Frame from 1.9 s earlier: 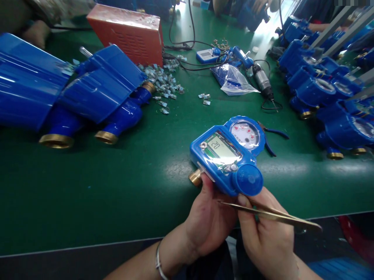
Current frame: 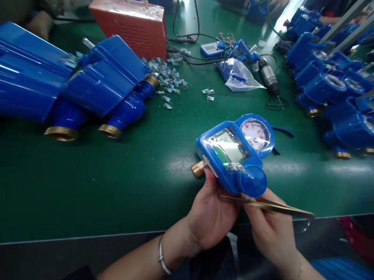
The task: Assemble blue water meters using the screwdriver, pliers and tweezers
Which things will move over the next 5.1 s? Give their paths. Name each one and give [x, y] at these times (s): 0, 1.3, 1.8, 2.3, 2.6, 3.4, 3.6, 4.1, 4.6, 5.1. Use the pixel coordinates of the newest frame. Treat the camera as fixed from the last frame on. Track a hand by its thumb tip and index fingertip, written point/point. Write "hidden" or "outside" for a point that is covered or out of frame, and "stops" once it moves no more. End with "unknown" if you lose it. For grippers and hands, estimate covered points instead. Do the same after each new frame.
brass-colored tweezers: [270, 206] [272, 212] [265, 196] [267, 201] [327, 203] [319, 164] [318, 164] [308, 159] [288, 141] [313, 129]
left hand: [210, 166]/[244, 163] [210, 163]/[240, 164] [209, 162]/[240, 161] [208, 163]/[242, 168] [201, 162]/[222, 155] [229, 185]/[243, 180] [233, 181]/[254, 180] [235, 180]/[256, 179] [252, 175]/[269, 179] [252, 178]/[264, 180]
right hand: [243, 199]/[239, 204] [246, 200]/[242, 194] [248, 192]/[244, 197] [249, 200]/[242, 194] [300, 196]/[289, 187] [273, 164]/[267, 168] [271, 167]/[267, 172] [262, 164]/[259, 171] [261, 157]/[256, 162] [285, 141]/[273, 151]

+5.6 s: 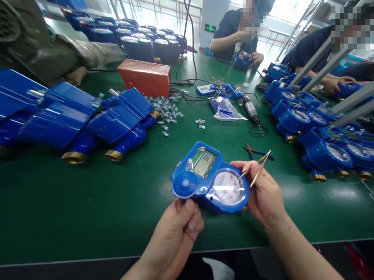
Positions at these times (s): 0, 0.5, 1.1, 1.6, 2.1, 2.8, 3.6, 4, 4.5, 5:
blue water meter with LCD and dial: [212, 180] [193, 183] [185, 179] [198, 181] [193, 183] [193, 185] [190, 178] [191, 177] stops
brass-colored tweezers: [257, 167] [234, 252] [239, 192] [237, 193] [230, 180] [225, 193] [214, 183] [204, 167] [208, 166] [220, 160]
left hand: [194, 199]/[191, 207] [187, 160]/[190, 157] [189, 235]/[191, 271] [211, 205]/[217, 207] [209, 204]/[217, 213] [212, 205]/[216, 218] [208, 200]/[209, 211] [205, 199]/[215, 207] [205, 201]/[215, 207] [206, 216]/[212, 206]
right hand: [252, 167]/[243, 176] [218, 254]/[205, 252] [210, 194]/[203, 198] [210, 198]/[203, 201] [212, 190]/[203, 197] [204, 199]/[201, 209] [196, 191]/[192, 201] [191, 181]/[194, 191] [194, 183]/[194, 193] [202, 176]/[200, 186]

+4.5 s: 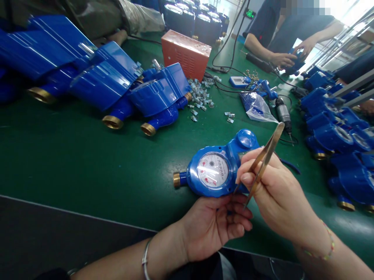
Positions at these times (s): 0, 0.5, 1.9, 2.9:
brass-colored tweezers: [262, 161] [280, 159] [295, 209] [271, 180]
left hand: [234, 194]/[247, 203] [232, 209]/[239, 201] [250, 188]/[253, 190] [252, 188]/[254, 192]
right hand: [242, 175]/[240, 185] [252, 170]/[247, 179] [268, 195]/[262, 187] [262, 179]/[253, 187]

